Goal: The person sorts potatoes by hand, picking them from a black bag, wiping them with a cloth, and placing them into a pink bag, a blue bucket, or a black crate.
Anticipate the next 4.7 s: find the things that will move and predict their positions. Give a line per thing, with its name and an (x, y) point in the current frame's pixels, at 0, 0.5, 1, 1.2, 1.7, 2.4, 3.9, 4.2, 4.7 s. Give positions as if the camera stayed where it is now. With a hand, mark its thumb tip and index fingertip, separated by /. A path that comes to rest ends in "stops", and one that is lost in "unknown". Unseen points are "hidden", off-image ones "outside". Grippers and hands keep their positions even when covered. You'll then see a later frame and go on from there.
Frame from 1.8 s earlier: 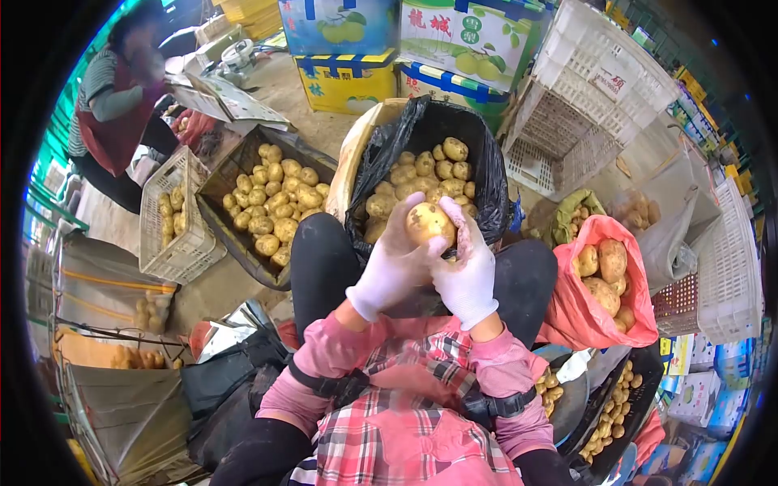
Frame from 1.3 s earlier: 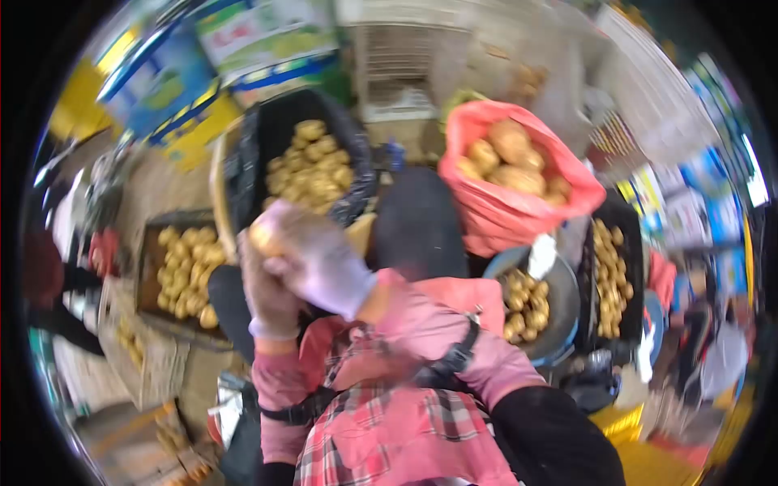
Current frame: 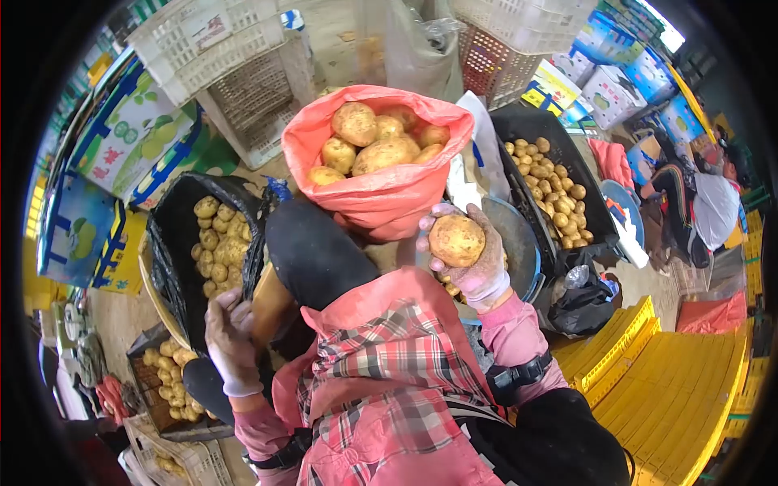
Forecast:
round yellow potato: (456, 239) (266, 307) (173, 407) hidden hidden hidden hidden hidden hidden
left hand: (233, 310)/(236, 295) (228, 317)/(255, 276) (167, 424)/(167, 397) (155, 427)/(153, 408) (209, 244)/(211, 249) (246, 243)/(243, 248) (150, 250)/(126, 256) (130, 257)/(134, 249) (126, 272)/(140, 255)
right hand: (471, 206)/(434, 211) (269, 227)/(260, 230) (160, 310)/(157, 296) (147, 285)/(148, 277) (168, 187)/(166, 189) (173, 173)/(172, 177) (155, 255)/(155, 220) (154, 256)/(151, 211) (153, 258)/(147, 220)

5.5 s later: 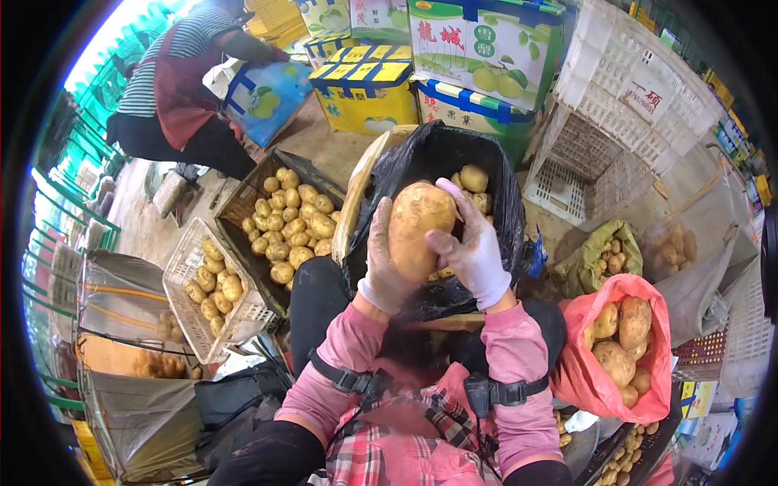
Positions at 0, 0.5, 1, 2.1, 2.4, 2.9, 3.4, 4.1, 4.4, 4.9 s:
large oblong potato: (419, 228) (429, 240) (424, 245) (383, 340) (365, 335) (316, 300) (300, 234) hidden hidden hidden
left hand: (377, 204)/(434, 201) (406, 230)/(436, 229) (374, 231)/(427, 232) (358, 334)/(393, 323) (334, 318)/(376, 315) (270, 287)/(321, 277) (290, 238)/(296, 239) (400, 271)/(393, 272) (430, 243)/(424, 241) (391, 214)/(391, 194)
right hand: (434, 223)/(444, 187) (437, 224)/(444, 196) (475, 199)/(475, 192) (407, 342)/(415, 306) (382, 345)/(401, 305) (410, 230)/(412, 223) (434, 203)/(436, 197) (441, 194)/(442, 193) (454, 203)/(458, 206) (449, 214)/(469, 191)

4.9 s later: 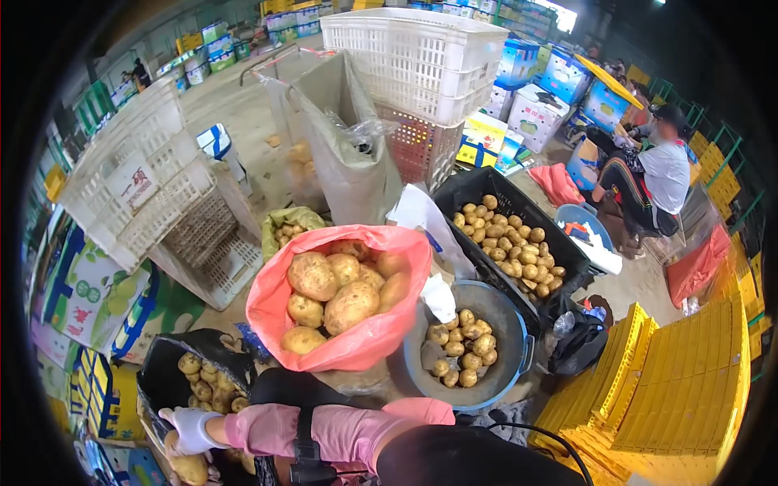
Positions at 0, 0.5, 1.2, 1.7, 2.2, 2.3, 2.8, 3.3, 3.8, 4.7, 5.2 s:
large blemished potato: (187, 463) (189, 459) (169, 431) (177, 364) hidden hidden hidden hidden hidden hidden hidden
dirt-spotted oval potato: (190, 362) (190, 362) (190, 362) (190, 362) (190, 362) (190, 362) (190, 362) (178, 362) (136, 439) hidden hidden
left hand: (185, 470)/(174, 461) (195, 474)/(180, 458) (170, 438)/(153, 430) (163, 420)/(153, 391) unknown
right hand: (175, 448)/(165, 419) (170, 434)/(172, 434) (159, 419)/(152, 398) (196, 312)/(190, 312) (169, 344)/(163, 342) (141, 362)/(135, 354) (137, 362)/(137, 361) (139, 359)/(140, 361) (144, 450)/(131, 417) (138, 429)/(121, 410) (188, 423)/(187, 405)

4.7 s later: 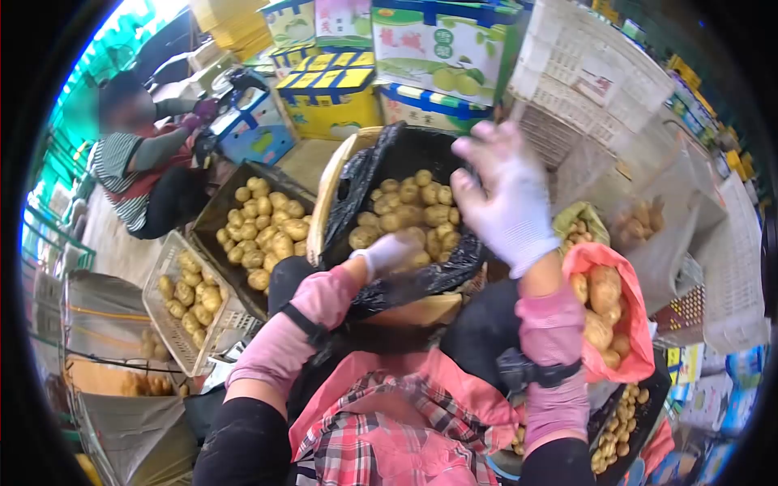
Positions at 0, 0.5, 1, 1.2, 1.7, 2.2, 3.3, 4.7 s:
round spotted potato: hidden hidden (442, 169) (463, 178) (483, 157) (468, 159) (448, 193) (429, 183)
round tan potato: hidden hidden hidden hidden hidden (419, 201) (426, 242) (419, 241)
left hand: (411, 250)/(414, 248) (402, 224)/(388, 218) (431, 158)/(447, 159) (444, 159)/(453, 157) (428, 267)/(426, 262) (421, 184)/(428, 193) (427, 195)/(447, 193) (432, 207)/(414, 162)
right hand: (475, 165)/(479, 138) (439, 206)/(448, 198) (452, 186)/(475, 164) (453, 177)/(470, 158) (478, 173)/(493, 140) (471, 168)/(475, 143) (496, 164)/(485, 161) (456, 167)/(438, 157)

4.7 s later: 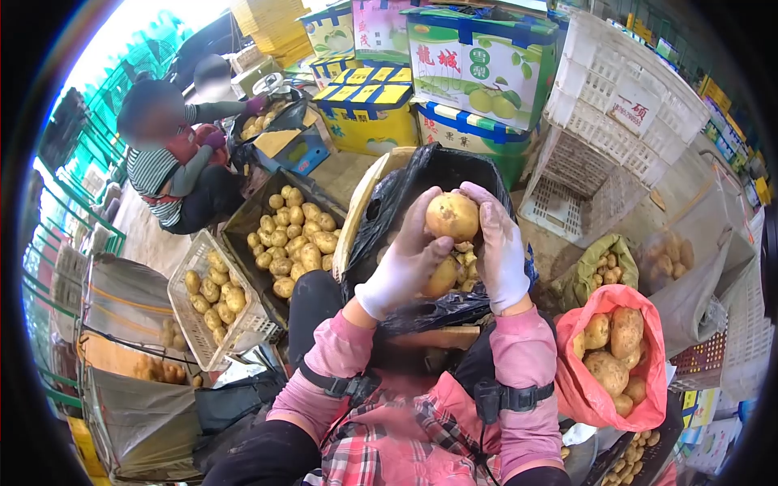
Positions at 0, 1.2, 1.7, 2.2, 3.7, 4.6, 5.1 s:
round spotted potato: (452, 216) (362, 236) hidden hidden hidden hidden hidden
round tan potato: (438, 276) (369, 279) (409, 237) (419, 247) hidden hidden hidden
left hand: (453, 242)/(438, 193) (345, 241)/(368, 228) (362, 219)/(393, 196) (403, 242)/(413, 222) (386, 257)/(391, 250) (463, 206)/(448, 195) (427, 207)/(424, 203)
right hand: (480, 202)/(464, 189) (462, 213)/(448, 216) (409, 249)/(411, 213) (435, 231)/(420, 223) (569, 336)/(561, 305) (541, 201)/(526, 194) (530, 200)/(517, 193)

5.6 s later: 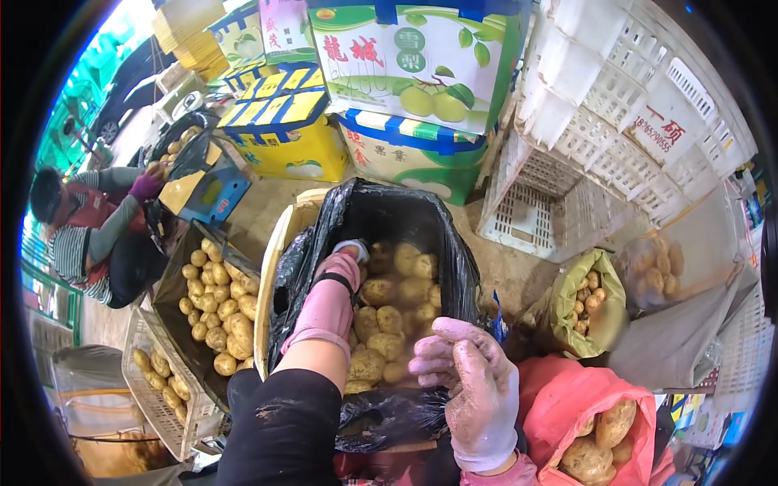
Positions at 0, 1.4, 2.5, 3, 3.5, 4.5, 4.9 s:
small pale round potato: hidden outside (707, 393) hidden hidden hidden hidden
muddy oval potato: hidden outside (312, 419) (332, 418) outside outside outside
left hand: (357, 270)/(355, 265) outside (286, 413)/(312, 400) (293, 418)/(323, 390) outside/(252, 468) outside outside
right hand: (462, 346)/(442, 324) outside (696, 398)/(721, 373) (663, 370)/(669, 332) outside/(299, 473) outside outside

